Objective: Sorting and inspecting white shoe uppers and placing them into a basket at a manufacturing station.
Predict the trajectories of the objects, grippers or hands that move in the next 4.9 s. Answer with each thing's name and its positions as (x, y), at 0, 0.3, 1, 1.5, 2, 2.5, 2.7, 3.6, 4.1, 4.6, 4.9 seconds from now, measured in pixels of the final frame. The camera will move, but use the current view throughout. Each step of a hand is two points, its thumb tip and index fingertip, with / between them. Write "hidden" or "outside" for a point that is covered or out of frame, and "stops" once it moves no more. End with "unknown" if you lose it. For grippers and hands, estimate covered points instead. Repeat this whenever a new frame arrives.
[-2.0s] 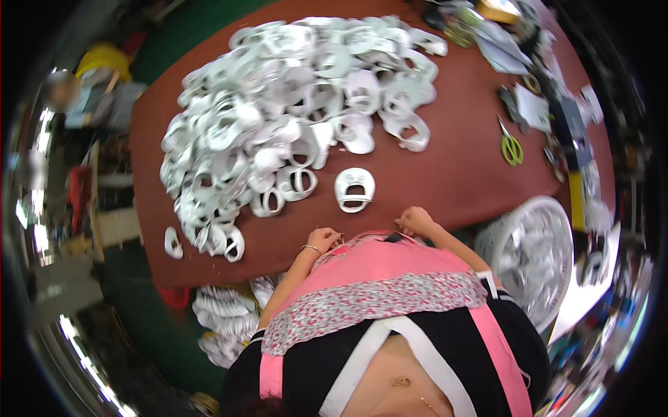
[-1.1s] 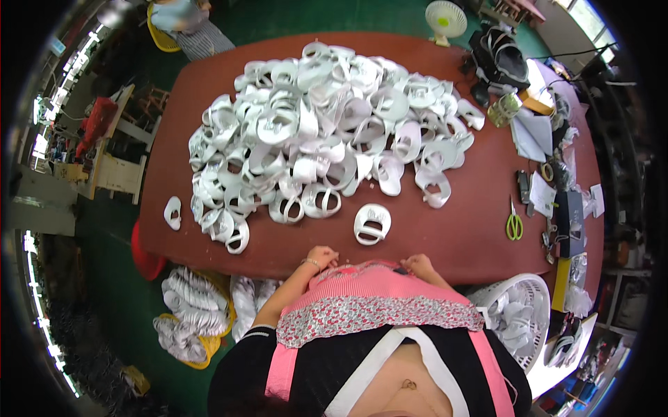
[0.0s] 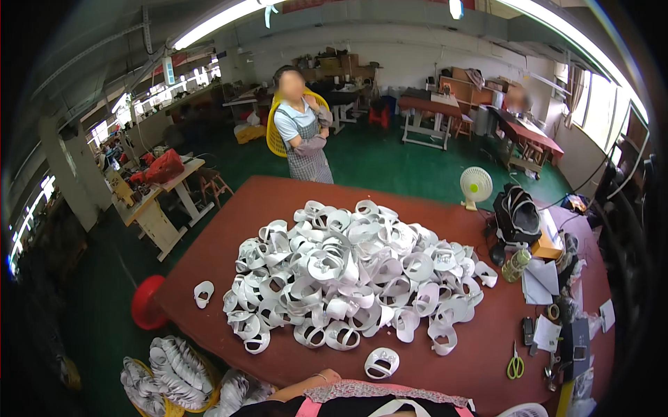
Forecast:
white shoe upper: hidden hidden (345, 264) (351, 268) (304, 254) (265, 273) (266, 275) (265, 253) (271, 250) stops
white shoe upper: (325, 263) (325, 263) (325, 263) (325, 263) (325, 263) (325, 263) (325, 263) (325, 263) (325, 263) (335, 269) (322, 282)
right hand: (414, 340)/(416, 345) (409, 378)/(409, 384) (395, 376)/(403, 372) (394, 378)/(411, 366) (418, 376)/(429, 378) (420, 375)/(429, 377) (421, 375)/(429, 378) stops

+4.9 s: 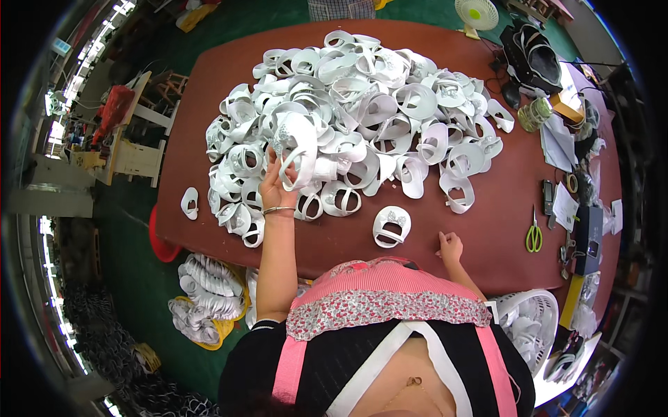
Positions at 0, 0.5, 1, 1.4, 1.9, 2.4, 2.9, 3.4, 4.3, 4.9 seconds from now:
white shoe upper: (296, 146) (327, 156) (356, 183) (369, 192) (369, 209) (363, 202) (352, 192) (337, 191) (283, 135) hidden
left hand: (279, 162)/(275, 148) (303, 169)/(300, 151) (332, 189)/(331, 169) (363, 210)/(354, 192) (368, 214)/(362, 211) (363, 207)/(357, 207) (360, 209)/(352, 207) (336, 192)/(332, 193) (303, 150)/(286, 148) (362, 259)/(362, 258)
right hand: (441, 233)/(444, 241) (440, 231)/(441, 238) (391, 178)/(383, 176) (390, 175)/(386, 177) (385, 189)/(379, 191) (380, 201)/(379, 197) (371, 199)/(375, 189) (406, 157)/(396, 172) (435, 233)/(432, 242) (439, 232)/(437, 240)

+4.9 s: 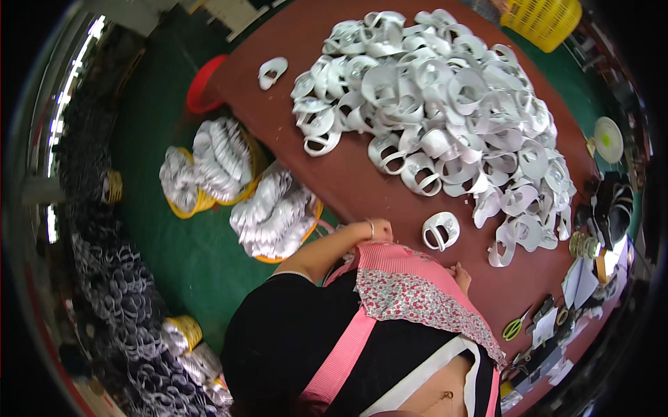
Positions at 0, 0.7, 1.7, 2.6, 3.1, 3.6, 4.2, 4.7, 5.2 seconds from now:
white shoe upper: (440, 230) (440, 230) (440, 230) (440, 230) (453, 229) (463, 225) hidden hidden hidden
left hand: (389, 236)/(388, 235) (384, 210)/(385, 217) (381, 211)/(383, 218) (372, 204)/(371, 210) (426, 230)/(424, 231) (464, 265)/(466, 261) (520, 246)/(533, 237) stops
right hand: (459, 263)/(453, 267) (458, 261)/(455, 266) (456, 261)/(453, 266) (447, 263)/(442, 266) (445, 282)/(438, 281) (527, 279)/(523, 277) (619, 236)/(628, 236) (618, 210)/(626, 207) (617, 223)/(625, 220)

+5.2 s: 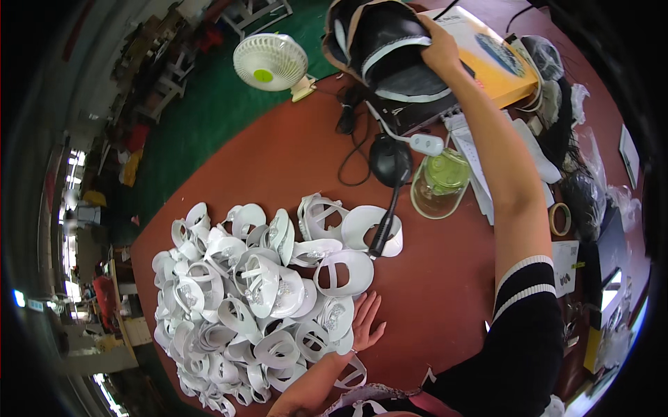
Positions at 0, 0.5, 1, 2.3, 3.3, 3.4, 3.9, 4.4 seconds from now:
stack of black shoe uppers: (388, 50) (467, 78) (514, 86) (515, 71) stops
black shoebox lid: (412, 107) (412, 107) (412, 107) (397, 49) (396, 52) (393, 53) (405, 52) (412, 61)
right hand: (422, 41)/(413, 14) (550, 70)/(533, 53) (545, 87)/(549, 68) (435, 36)/(428, 43) (400, 70)/(398, 65) (395, 70)/(393, 65) (405, 52)/(402, 49) (439, 57)/(434, 55)

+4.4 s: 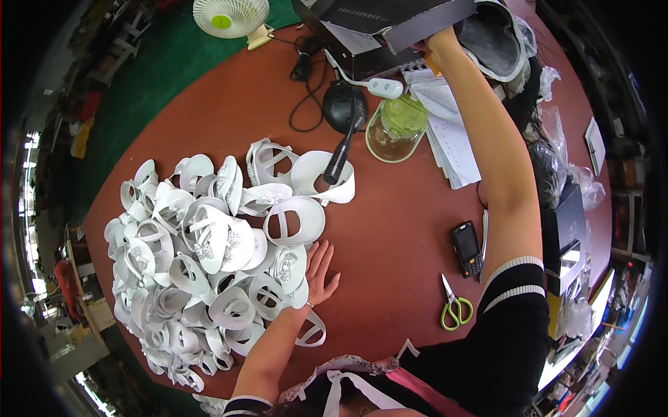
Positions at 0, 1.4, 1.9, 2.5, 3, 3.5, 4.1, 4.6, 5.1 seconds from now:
black shoebox lid: (386, 13) (406, 71) (406, 71) (406, 71) (406, 71) (390, 30) (373, 21) (385, 11) (362, 20)
red thread snips: hidden (355, 330) (344, 343) (383, 325) stops
clear plastic sleeve: hidden (363, 362) (347, 377) (362, 339) (458, 154) (416, 47) hidden hidden hidden
left hand: (336, 274)/(331, 249) (338, 344)/(341, 335) (317, 364)/(318, 357) (342, 322)/(342, 320) (352, 280)/(345, 257) (352, 286)/(343, 260) (351, 287)/(342, 261) unknown
right hand: (414, 16)/(408, 13) (393, 380)/(394, 373) (383, 390)/(380, 381) (394, 351)/(387, 343) (468, 161)/(462, 160) (423, 44)/(420, 41) (399, 18)/(410, 34) (424, 6)/(420, 17) outside/(401, 19)

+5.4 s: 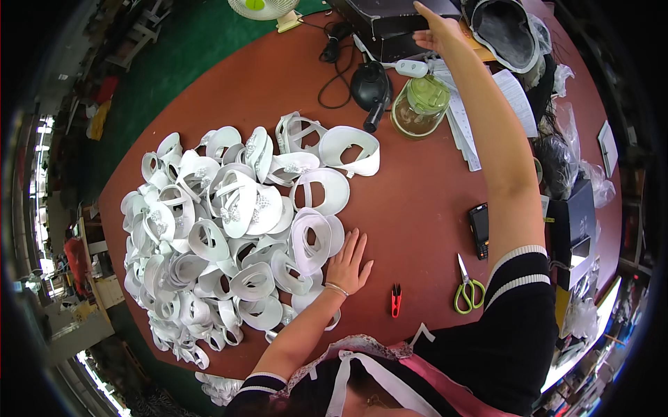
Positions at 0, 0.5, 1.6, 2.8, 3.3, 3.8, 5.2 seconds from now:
red thread snips: (396, 300) (396, 300) (393, 294) hidden hidden hidden (346, 354)
right hand: (414, 10)/(423, 25) (422, 5)/(427, 30) (391, 296)/(401, 291) (370, 320)/(376, 319) unknown

